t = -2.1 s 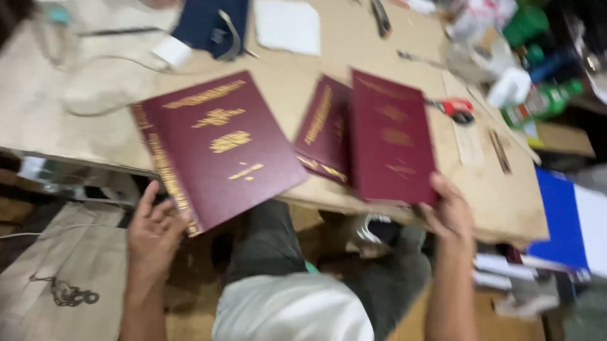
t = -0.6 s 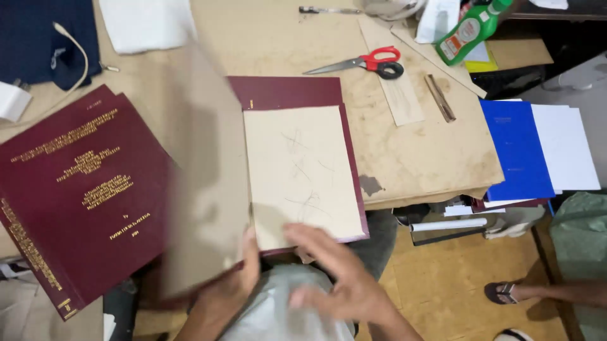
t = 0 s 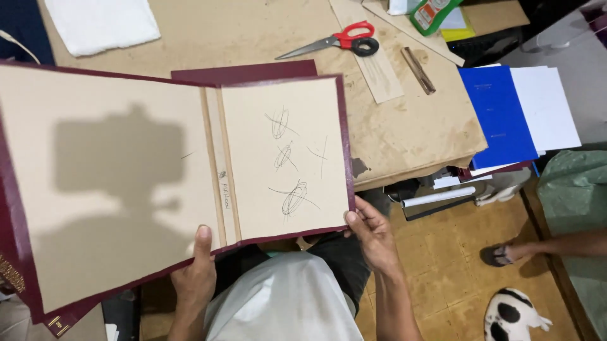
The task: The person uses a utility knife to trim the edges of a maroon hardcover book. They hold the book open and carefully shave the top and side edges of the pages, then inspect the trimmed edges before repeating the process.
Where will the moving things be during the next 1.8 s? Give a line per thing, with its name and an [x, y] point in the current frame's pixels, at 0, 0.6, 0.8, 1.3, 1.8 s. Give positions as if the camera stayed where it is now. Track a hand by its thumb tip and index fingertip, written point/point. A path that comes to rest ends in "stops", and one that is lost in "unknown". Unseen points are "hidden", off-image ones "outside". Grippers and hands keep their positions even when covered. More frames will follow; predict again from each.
maroon hardcover with scribbled inside: [218, 170] [216, 159] [239, 147] [260, 146] [260, 143]
left hand: [205, 228]/[197, 231] [208, 239]/[201, 220] [219, 221]/[201, 204] [145, 219]/[193, 183] [103, 245]/[149, 188]
right hand: [348, 215]/[346, 193] [357, 216]/[356, 192] [371, 207]/[366, 183] [374, 202]/[369, 172] [382, 201]/[377, 176]

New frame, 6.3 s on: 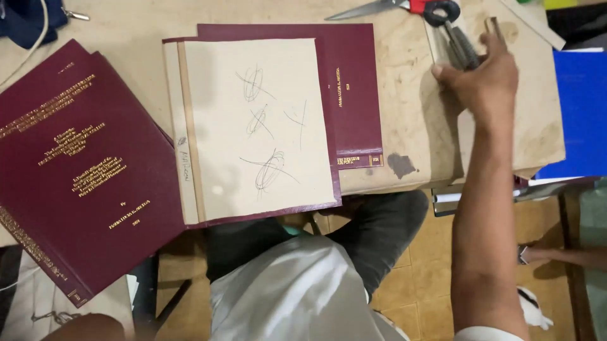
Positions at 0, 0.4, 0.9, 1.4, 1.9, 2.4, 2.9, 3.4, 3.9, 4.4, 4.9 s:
maroon hardcover with scribbled inside: [254, 131] [259, 144] [261, 133] [261, 133] [261, 133] [266, 145] [266, 131] [268, 123] [273, 129] [265, 130] [264, 127]
gray utility knife: [462, 47] [525, 45] [547, 236] [591, 257] [558, 280] [489, 248] [463, 237] [446, 238] [431, 217] [365, 192] [357, 198]
wide cardboard strip: [451, 66] [473, 51] [503, 179] [585, 196] [546, 229] [478, 181] [442, 172] [438, 171] [397, 147] [323, 129] [316, 126]
red and black scissors: [406, 6] [406, 6] [433, 6] [475, 43] [467, 51] stops
thin cardboard strip: [533, 24] [533, 24] [533, 24] outside [582, 66] [531, 21] stops
left hand: [369, 279]/[386, 98] [321, 164]/[323, 131] [372, 19]/[386, 11] [508, 70]/[560, 38] [496, 21]/[521, 18] [321, 158]/[329, 107] [289, 215]/[307, 181] [328, 159]/[341, 123] [315, 117]/[313, 84] [311, 117]/[312, 71] [309, 114]/[308, 66]
right hand: [434, 66]/[481, 38] [497, 69]/[516, 91] [518, 233]/[508, 250] [561, 246]/[550, 249] [531, 258]/[508, 260] [461, 242]/[457, 259] [442, 241]/[443, 230] [424, 239]/[431, 241] [412, 224]/[406, 211] [348, 200]/[346, 191] [343, 204]/[348, 189]

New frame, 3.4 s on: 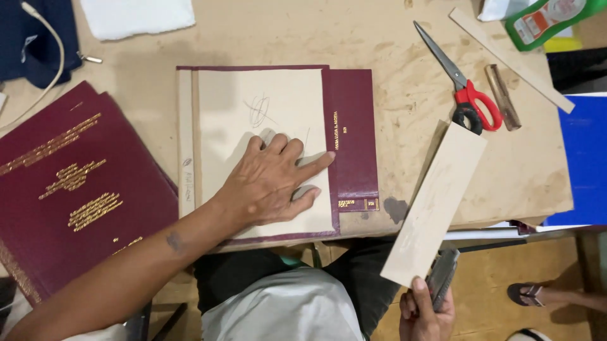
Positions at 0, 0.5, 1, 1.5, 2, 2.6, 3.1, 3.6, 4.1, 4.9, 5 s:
maroon hardcover with scribbled inside: [258, 152] [263, 157] [255, 157] [256, 153] [258, 151] [254, 149] [254, 146] [255, 156] [245, 152] stops
gray utility knife: [441, 278] [423, 255] [356, 227] [347, 232] [358, 243] [355, 242] [353, 240] [356, 239] [365, 236] [369, 229] [370, 228]
wide cardboard strip: [434, 205] [392, 179] [313, 159] [307, 156] [309, 151] [306, 151] [307, 152] [307, 158] [307, 153] [309, 143] [308, 144]
left hand: [315, 191]/[330, 155] [304, 148]/[302, 116] [301, 148]/[303, 103] [299, 145]/[300, 97] [299, 151]/[301, 102] [295, 147]/[303, 102] [293, 144]/[302, 98] [296, 143]/[304, 94] [278, 86]/[282, 51] [292, 73]/[285, 37] [290, 73]/[284, 37]
right hand: [418, 277]/[426, 279] [404, 260]/[400, 246] [336, 232]/[336, 223] [332, 236]/[339, 220] [337, 241]/[337, 239] [328, 241]/[335, 243] [328, 240]/[335, 243] [329, 239]/[336, 233] [331, 238]/[339, 234] stops

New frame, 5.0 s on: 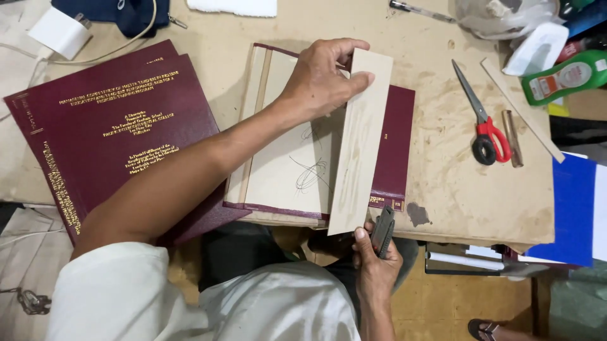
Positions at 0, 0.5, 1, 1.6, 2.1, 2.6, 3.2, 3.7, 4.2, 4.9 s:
maroon hardcover with scribbled inside: [296, 136] [296, 136] [296, 136] [296, 136] [296, 136] [324, 152] [316, 57] [220, 37] [201, 29] outside
maroon hardcover with gold lettering: [395, 150] [395, 150] [395, 150] [395, 150] [395, 150] [395, 150] [395, 150] [297, 127] [301, 118] [184, 137]
gray utility knife: [383, 232] [427, 226] [454, 168] [464, 186] stops
wide cardboard strip: [360, 142] [356, 145] [337, 180] [344, 202] [378, 186] [470, 199] [482, 134] [392, 126] [416, 105] [314, 174]
left hand: [370, 78]/[368, 48] [355, 75]/[356, 48] [260, 126]/[259, 101] [255, 163]/[244, 131] [286, 233]/[304, 144] [280, 229]/[311, 206] [203, 142]/[229, 112] [168, 140]/[161, 112] [151, 143]/[151, 113] outside
right hand: [359, 231]/[363, 226] [419, 229]/[425, 213] [448, 177]/[474, 164] [410, 247]/[406, 235] [417, 264]/[422, 249] [461, 281]/[469, 262] [451, 209]/[446, 204] [393, 185]/[387, 186] [363, 155]/[364, 160] [282, 229]/[278, 225]

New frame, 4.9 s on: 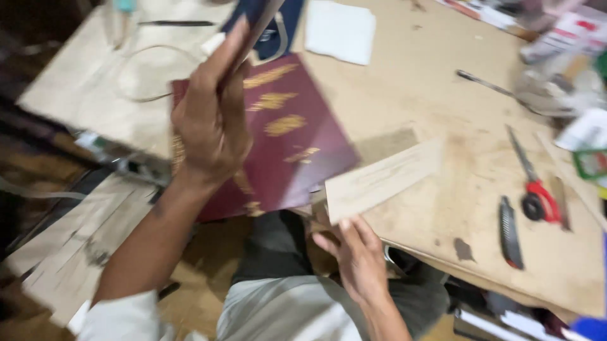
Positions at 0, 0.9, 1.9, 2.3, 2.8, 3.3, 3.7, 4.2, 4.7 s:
maroon hardcover with scribbled inside: [251, 33] [416, 192] [408, 169] stops
maroon hardcover with gold lettering: [280, 133] [264, 117] stops
wide cardboard strip: [384, 180] [505, 247] [442, 181] [447, 178] stops
left hand: [242, 84]/[234, 47] [370, 255]/[401, 237] [441, 159]/[448, 134] [432, 161]/[456, 134] [435, 159]/[455, 133] [442, 157]/[454, 133] [441, 158]/[452, 132] [439, 161]/[454, 135] [430, 201]/[449, 134]
right hand: [346, 221]/[342, 218] [494, 322]/[485, 304] [449, 253]/[459, 243] [451, 252]/[459, 244] [448, 252]/[461, 242] [450, 251]/[460, 241] [449, 251]/[461, 242] [450, 251]/[461, 242] [455, 249]/[462, 242]

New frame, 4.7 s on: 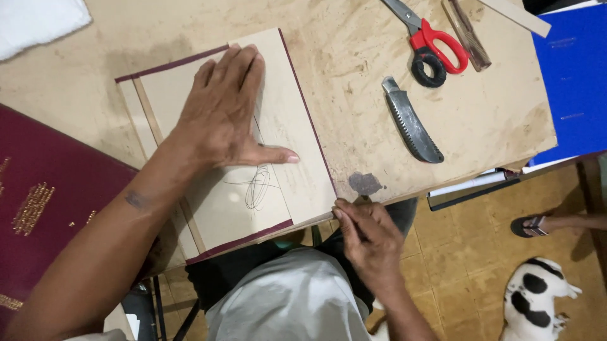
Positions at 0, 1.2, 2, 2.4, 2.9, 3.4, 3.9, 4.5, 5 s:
gray utility knife: [412, 121] [362, 115] [305, 73] [299, 71] [310, 107] [337, 181] [355, 231] [357, 235] [414, 123]
left hand: [291, 166]/[260, 60] [307, 170]/[281, 60] [310, 173]/[277, 56] [309, 176]/[279, 56] [304, 177]/[278, 57] [309, 175]/[280, 58] [306, 176]/[278, 57] [307, 176]/[277, 56] [266, 116]/[229, 39]
right hand: [341, 212]/[342, 203] [353, 130]/[360, 91] [309, 95]/[312, 54] [303, 92]/[304, 55] [315, 129]/[316, 90] [342, 213]/[342, 174] [362, 273]/[363, 231] [367, 279]/[369, 237] [412, 163]/[423, 134]

